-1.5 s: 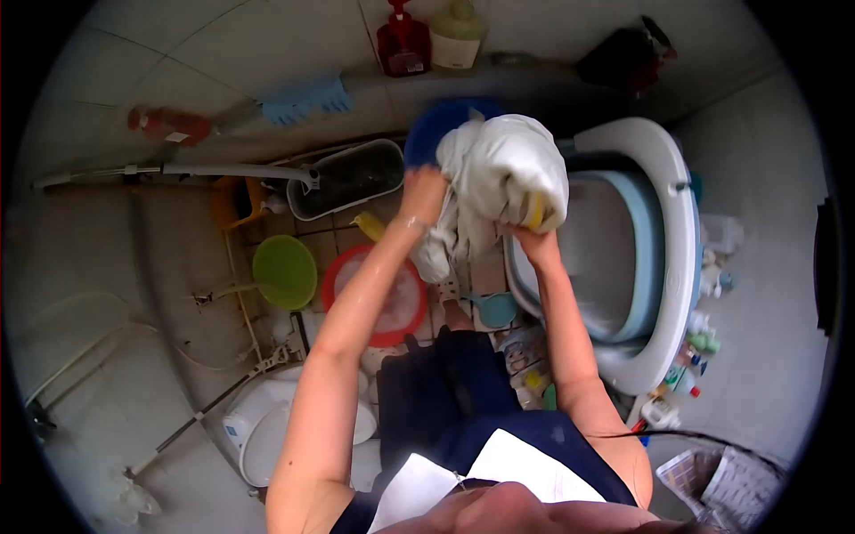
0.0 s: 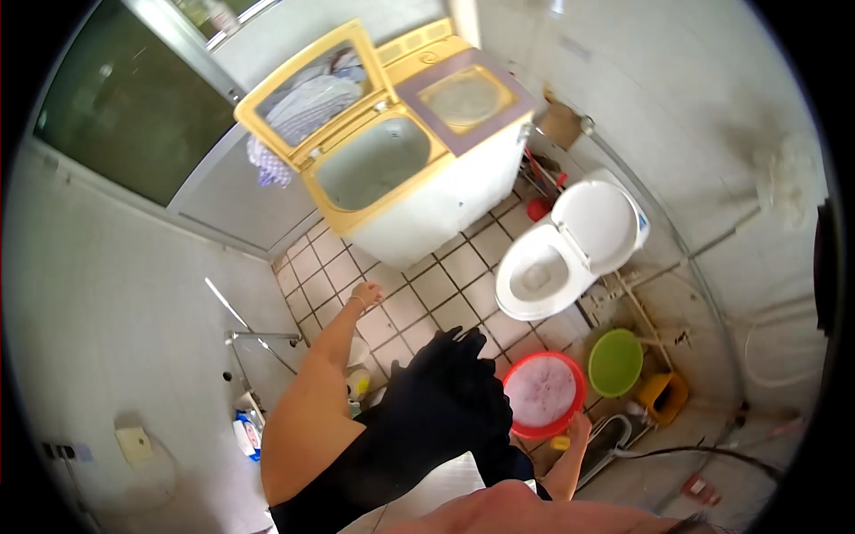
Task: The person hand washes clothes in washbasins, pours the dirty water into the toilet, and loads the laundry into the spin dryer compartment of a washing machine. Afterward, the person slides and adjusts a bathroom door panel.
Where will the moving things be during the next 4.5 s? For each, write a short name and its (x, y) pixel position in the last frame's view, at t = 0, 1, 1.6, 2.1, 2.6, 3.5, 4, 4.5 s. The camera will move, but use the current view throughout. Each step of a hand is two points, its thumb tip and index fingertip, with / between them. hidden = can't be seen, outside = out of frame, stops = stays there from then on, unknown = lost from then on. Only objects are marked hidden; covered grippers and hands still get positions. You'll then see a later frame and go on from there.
blue and lilac patterned sheet: (305, 117) (299, 107) (244, 86) (175, 92) (338, 150) (258, 98) (301, 105) (306, 103)
white garment with pink print: hidden (410, 200) (410, 200) (410, 200) (410, 200) (410, 200) (413, 195) (313, 118)
left hand: (380, 286)/(381, 291) (284, 113)/(278, 93) (220, 97)/(209, 96) (124, 128)/(118, 125) (255, 146)/(249, 128) (209, 107)/(206, 98) (267, 111)/(271, 104) (282, 160)/(270, 141)
right hand: (575, 410)/(575, 409) (442, 319)/(443, 323) (430, 296)/(434, 301) (285, 207)/(327, 157) (287, 192)/(307, 162) (388, 183)/(398, 183) (389, 200)/(400, 202) (342, 110)/(342, 113)

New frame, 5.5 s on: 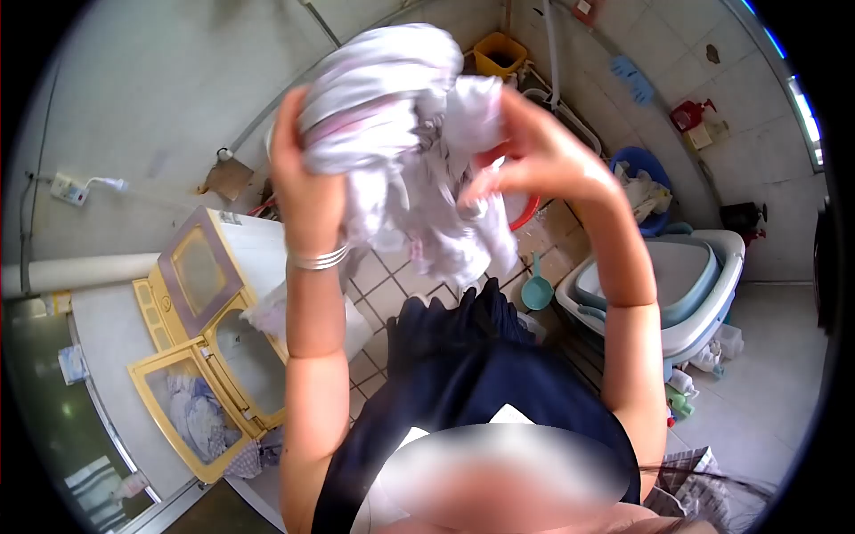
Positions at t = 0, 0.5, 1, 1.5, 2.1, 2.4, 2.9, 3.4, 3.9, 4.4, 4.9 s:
white garment with pink print: (407, 147) (549, 65) (553, 99) (501, 172) (494, 191) (493, 190) (504, 167) (511, 155) (496, 184) (502, 168) (501, 189)
left hand: (351, 120)/(326, 89) (548, 68)/(539, 37) (555, 102)/(546, 85) (486, 180)/(479, 166) (482, 183)/(480, 182) (485, 186)/(488, 178) (492, 176)/(497, 164) (518, 168)/(515, 161) (486, 186)/(489, 173) (492, 181)/(496, 166) (498, 181)/(491, 175)
right hand: (470, 179)/(458, 103) (520, 90)/(528, 69) (545, 131)/(554, 116) (511, 180)/(519, 169) (513, 193)/(517, 194) (503, 203)/(505, 194) (510, 170)/(508, 159) (513, 176)/(524, 158) (498, 189)/(502, 181) (500, 184)/(511, 168) (509, 180)/(508, 181)

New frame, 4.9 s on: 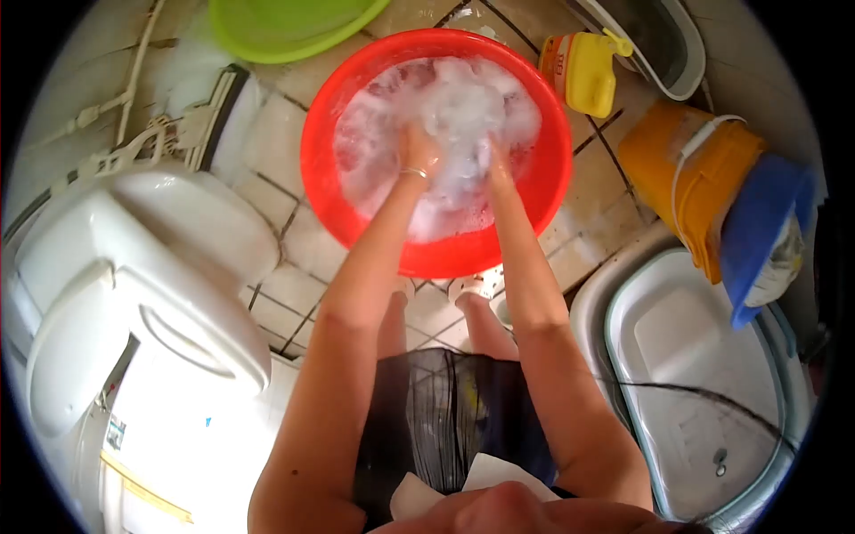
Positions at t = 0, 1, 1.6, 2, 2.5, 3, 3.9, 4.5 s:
white garment with pink print: (457, 144) (618, 509) hidden (788, 229) stops

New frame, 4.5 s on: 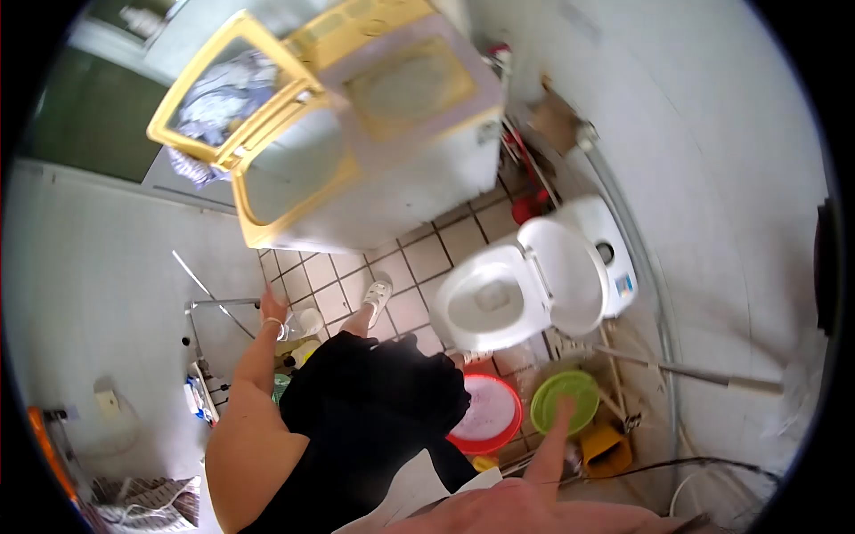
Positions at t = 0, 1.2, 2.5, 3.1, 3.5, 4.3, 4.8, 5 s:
blue and lilac patterned sheet: (220, 104) (130, 126) (448, 451) (480, 415) stops
left hand: (285, 295)/(268, 281) (120, 153)/(119, 148) (334, 347)/(337, 337) (340, 364)/(342, 355) (356, 368)/(360, 358) (375, 448)/(389, 443) (363, 469)/(374, 454) (356, 466)/(367, 457)
right hand: (557, 389)/(562, 390) (237, 228)/(253, 202) (414, 508)/(427, 508) (425, 462)/(418, 471) (311, 436)/(305, 430) (316, 522)/(327, 517) (368, 475)/(374, 466) (361, 468)/(372, 461)

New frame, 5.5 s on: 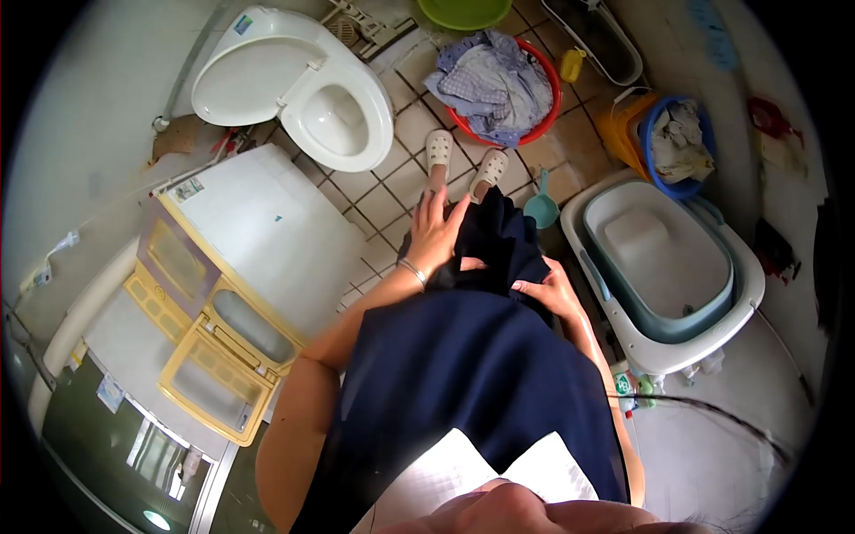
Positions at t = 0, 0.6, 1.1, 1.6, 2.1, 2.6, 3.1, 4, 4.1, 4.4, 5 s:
blue and lilac patterned sheet: (492, 85) (492, 85) (492, 85) (492, 85) (492, 85) (492, 85) (492, 85) (492, 85) (493, 87) (491, 84) (489, 104)
left hand: (472, 245)/(474, 203) (488, 253)/(484, 238) (520, 276)/(514, 267) (518, 299)/(515, 275) (474, 253)/(472, 247) (464, 172)/(465, 179) (475, 191)/(466, 176) (488, 96)/(487, 94) (486, 66)/(485, 56) (484, 85)/(491, 61) (476, 81)/(479, 67)
right hand: (514, 287)/(513, 259) (538, 280)/(524, 264) (540, 279)/(530, 273) (546, 306)/(548, 283) (509, 268)/(518, 269) (505, 194)/(494, 195) (495, 208)/(498, 189) (525, 90)/(526, 88) (527, 72)/(530, 67) (500, 88)/(505, 67) (507, 80)/(511, 81)

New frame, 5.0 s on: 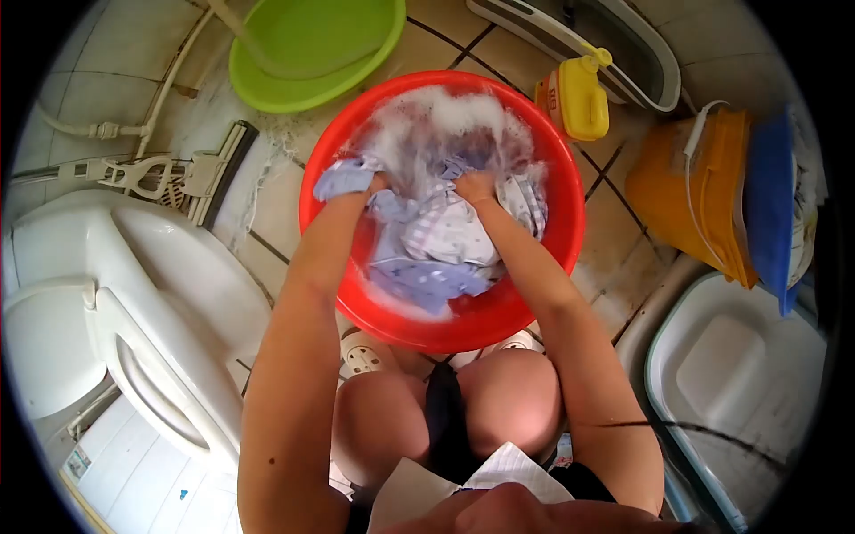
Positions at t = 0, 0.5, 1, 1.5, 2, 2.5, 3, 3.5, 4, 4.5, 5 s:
blue and lilac patterned sheet: (434, 230) (423, 221) (420, 204) (434, 199) (439, 203) (448, 182) (459, 191) (487, 282) (459, 196) (442, 198) (437, 216)
left hand: (391, 202)/(392, 169) (426, 197)/(401, 158) (430, 177)/(405, 132) (438, 148)/(423, 127) (410, 184)/(373, 152) (388, 188)/(374, 180) (448, 236)/(453, 193) (365, 340)/(389, 294) (436, 193)/(390, 153) (434, 170)/(416, 142) (436, 189)/(410, 157)
right hand: (449, 179)/(459, 177) (450, 195)/(453, 153) (475, 160)/(505, 126) (473, 142)/(485, 122) (428, 174)/(444, 133) (499, 143)/(488, 147) (449, 228)/(461, 173) (472, 286)/(479, 259) (472, 168)/(486, 136) (438, 137)/(450, 119) (426, 119)/(430, 115)

